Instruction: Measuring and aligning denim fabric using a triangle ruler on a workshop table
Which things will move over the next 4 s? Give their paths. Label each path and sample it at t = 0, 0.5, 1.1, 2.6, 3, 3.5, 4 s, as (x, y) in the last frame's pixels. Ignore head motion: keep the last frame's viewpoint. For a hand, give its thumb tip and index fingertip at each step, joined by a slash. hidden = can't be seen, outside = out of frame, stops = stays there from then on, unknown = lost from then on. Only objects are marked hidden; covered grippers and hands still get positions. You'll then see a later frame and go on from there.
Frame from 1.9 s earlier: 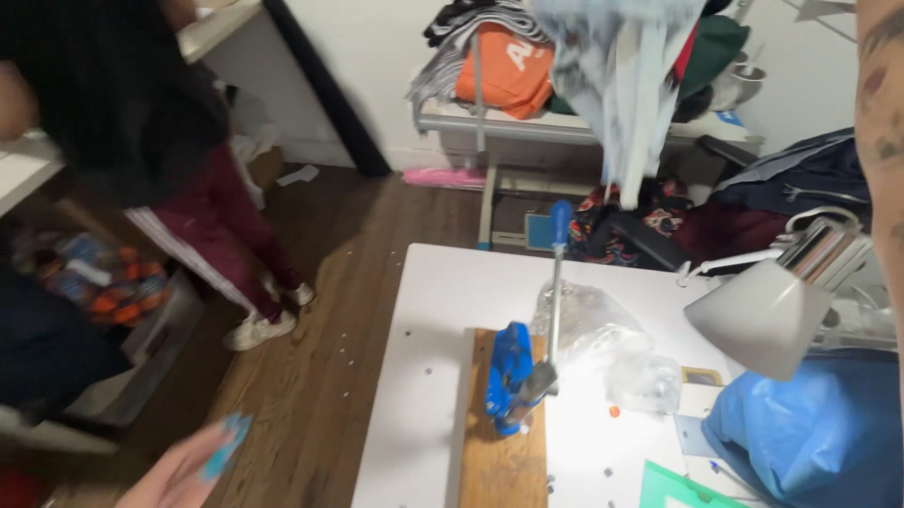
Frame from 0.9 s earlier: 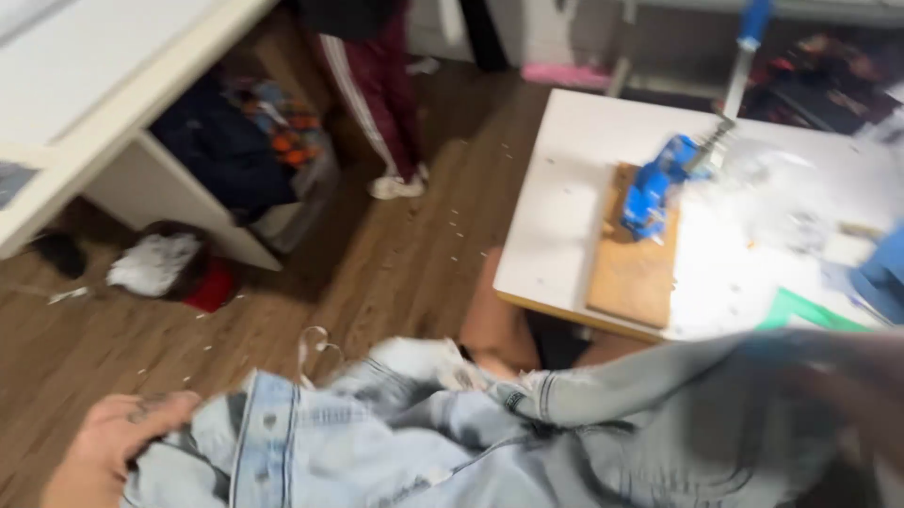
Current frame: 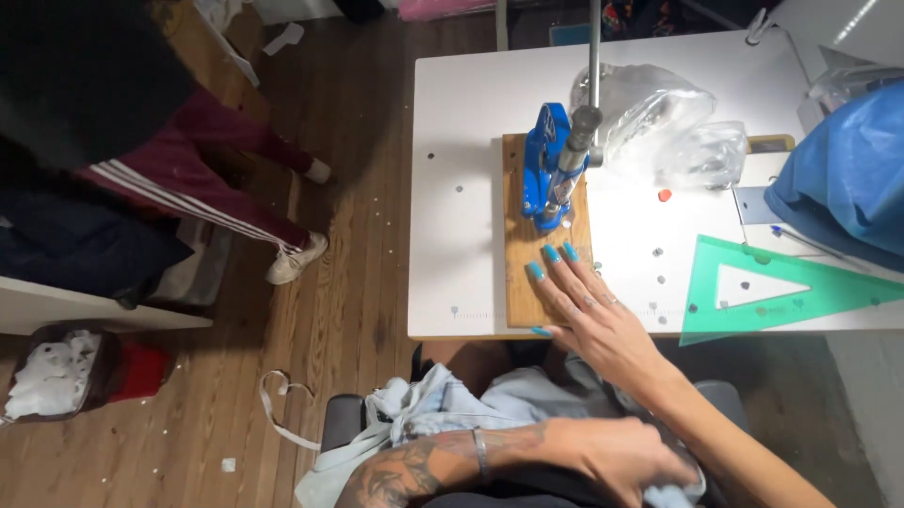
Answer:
light blue denim garment: (473, 409) (502, 399) (476, 409) (554, 425) (526, 505) (561, 465) (582, 477)
blue hand press on wooden base: (548, 219) (531, 164) (527, 153) stops
left hand: (640, 495)/(678, 486) (634, 487)/(650, 471) (605, 427)/(620, 423) (512, 348)/(492, 368) outside/(547, 429) (506, 438)/(500, 440) (498, 375)/(507, 373)
right hand: (544, 326)/(531, 272) (528, 260)/(521, 203) (576, 342)/(558, 314) (629, 387)/(642, 388) (604, 453)/(607, 439) (662, 385)/(693, 397) (788, 406)/(742, 331)

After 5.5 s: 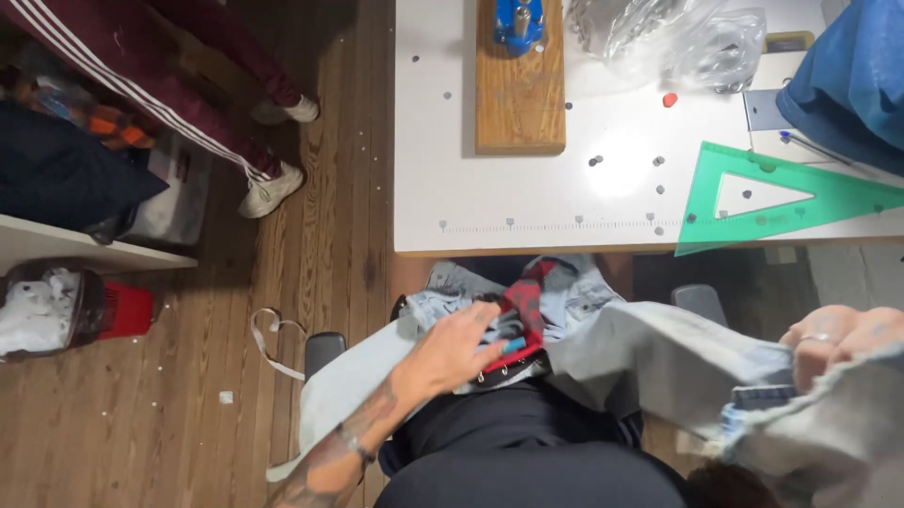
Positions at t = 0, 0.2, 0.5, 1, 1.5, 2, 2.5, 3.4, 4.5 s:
light blue denim garment: (579, 346) (580, 337) (546, 280) (573, 247) (577, 220) (561, 207) (567, 222) (583, 277) (561, 254)
left hand: (512, 347)/(503, 317) (524, 299)/(523, 278) (515, 230)/(531, 213) (553, 200)/(534, 173) (588, 232)/(589, 190) (535, 182)/(533, 160) (547, 192)/(542, 183) (505, 235)/(505, 237) (492, 165)/(486, 172)
right hand: (791, 347)/(775, 372) (736, 310)/(736, 297) (577, 238)/(581, 213) (626, 192)/(636, 194) (625, 169)/(645, 161) (606, 217)/(603, 186) (606, 197)/(625, 183) (679, 209)/(670, 197) (612, 185)/(657, 181)

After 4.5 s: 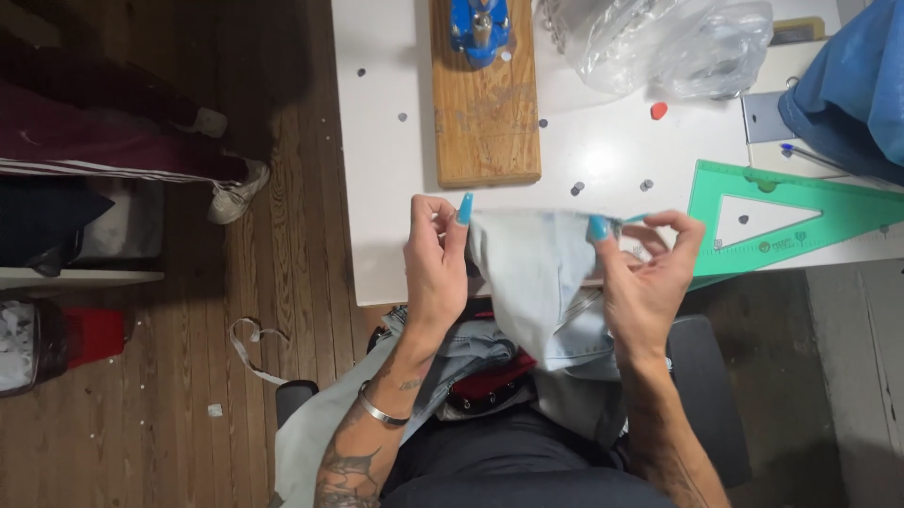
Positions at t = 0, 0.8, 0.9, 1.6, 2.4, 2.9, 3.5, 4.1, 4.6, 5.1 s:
light blue denim garment: (544, 317) (542, 273) (538, 272) (572, 283) (544, 307) (533, 284) (531, 288) (534, 292) (534, 294) (548, 298)
left hand: (458, 217)/(452, 224) (551, 299)/(557, 237) (537, 296)/(544, 236) (574, 329)/(567, 251) (572, 341)/(562, 264) (579, 320)/(560, 244) (561, 308)/(553, 243) (563, 308)/(553, 247) (563, 309)/(554, 243) (571, 290)/(562, 234)
right hand: (599, 229)/(650, 224) (559, 266)/(552, 218) (560, 267)/(555, 215) (849, 185)/(830, 180) (650, 112)/(689, 110) (641, 182)/(650, 192) (578, 208)/(604, 226) (579, 203)/(603, 228) (592, 202)/(615, 230) (602, 226)/(606, 234)

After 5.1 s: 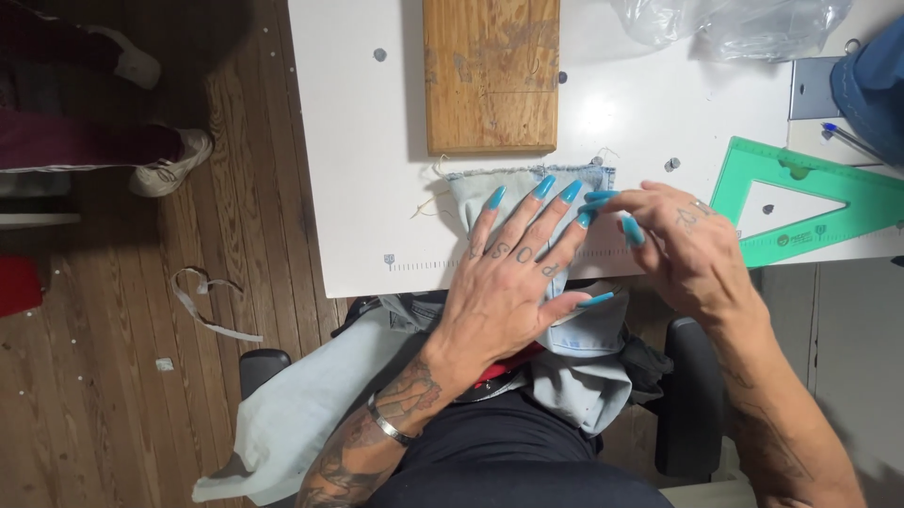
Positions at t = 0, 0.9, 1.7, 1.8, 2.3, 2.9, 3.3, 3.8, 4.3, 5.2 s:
light blue denim garment: (562, 303) (565, 313) (560, 314) (563, 312) (564, 312) (563, 312) (579, 320) (567, 327) (549, 318) (549, 323)
left hand: (593, 298)/(584, 226) (579, 297)/(589, 233) (567, 290)/(582, 239) (568, 290)/(583, 240) (578, 290)/(590, 229) (563, 283)/(583, 243) (570, 289)/(588, 235) (574, 294)/(583, 236) (568, 287)/(575, 235) (564, 285)/(573, 239)
right hand: (637, 223)/(636, 230) (662, 230)/(643, 215) (652, 222)/(653, 220) (652, 227)/(653, 222) (658, 224)/(649, 216) (657, 222)/(647, 209) (681, 149)/(703, 157) (609, 195)/(627, 197) (603, 191)/(625, 195) (602, 191)/(626, 198)

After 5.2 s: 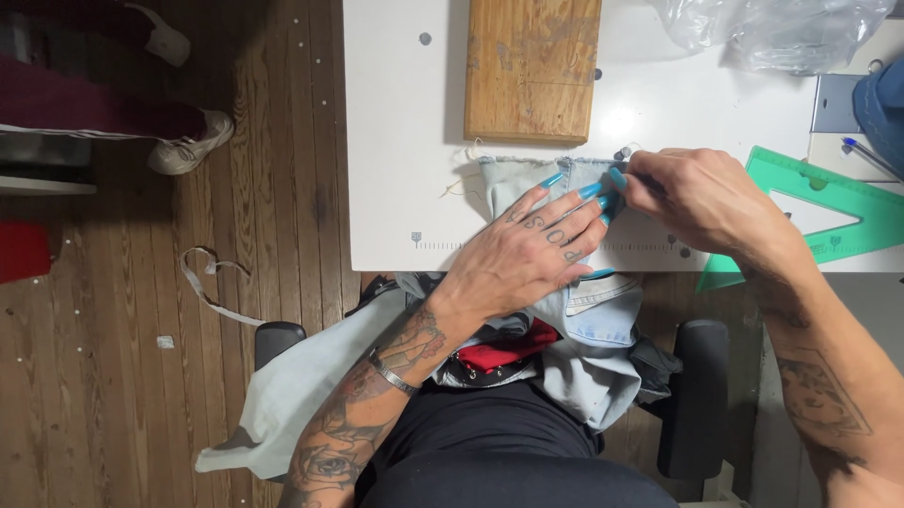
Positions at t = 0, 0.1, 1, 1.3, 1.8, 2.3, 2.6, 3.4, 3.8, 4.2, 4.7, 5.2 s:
light blue denim garment: (576, 299) (575, 299) (583, 302) (608, 316) (632, 301) (614, 264) (614, 264) (614, 264) (600, 237) (594, 236) (572, 239) (585, 233)
green triangle ruler: (812, 214) (812, 214) (812, 214) (812, 214) (804, 220) (653, 302) (600, 291) (615, 269) (608, 251) (616, 249) (613, 243) (612, 237)
red tailor's chalk: hidden hidden hidden (705, 156) (721, 150) (721, 150) (721, 150) (721, 150) (721, 150) (721, 150) (760, 180) (767, 218)
left hand: (588, 269)/(600, 225) (588, 268)/(599, 226) (589, 270)/(601, 229) (597, 293)/(614, 230) (546, 287)/(554, 221) (503, 329)/(514, 272) (519, 331)/(532, 314) (564, 276)/(572, 269) (543, 294)/(581, 260) (550, 292)/(577, 255) (576, 273)/(597, 255) (565, 277)/(581, 259)
right hand: (629, 183)/(652, 192) (628, 183)/(650, 193) (661, 169)/(676, 192) (710, 162)/(734, 180) (745, 277)/(755, 255) (659, 419)/(658, 393) (583, 418)/(568, 395) (764, 233)/(774, 220) (745, 197)/(766, 202) (712, 160)/(777, 152) (775, 165)/(781, 179) (780, 208)/(800, 214)

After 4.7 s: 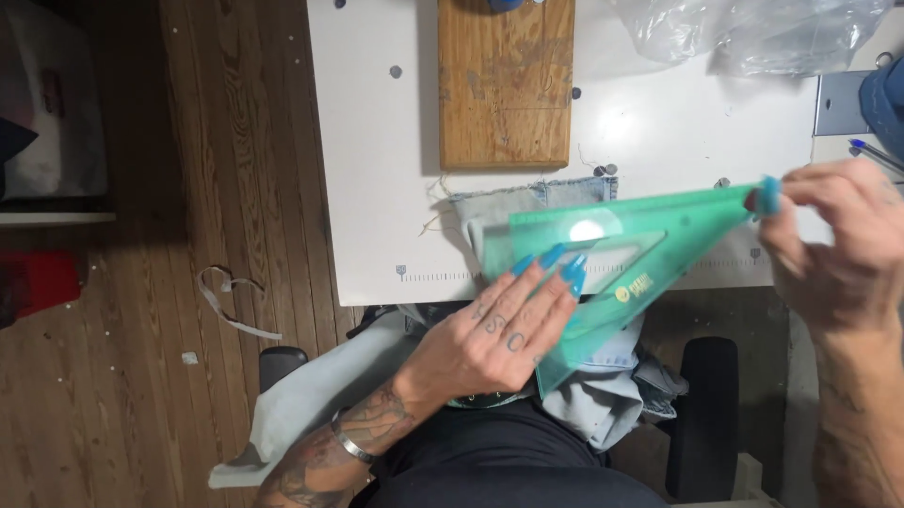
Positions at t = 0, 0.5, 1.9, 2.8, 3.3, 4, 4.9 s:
light blue denim garment: (551, 275) (563, 271) (566, 258) (547, 266) (547, 266) (547, 266) (573, 248)
green triangle ruler: (607, 261) (604, 258) (601, 259) (628, 310) (589, 284) (642, 262) (601, 249)
red tailor's chalk: (753, 200) (764, 238) hidden (889, 255) hidden hidden hidden
left hand: (558, 309)/(575, 294) (547, 314)/(561, 296) (546, 320)/(563, 301) (530, 374)/(547, 356) (512, 364)/(518, 346) (575, 326)/(594, 311) (550, 315)/(560, 297)
right hand: (767, 185)/(776, 197) (777, 227)/(798, 234) (643, 252)/(659, 236) (896, 246)/(890, 249) outside (746, 227)/(774, 223) (644, 247)/(639, 243)

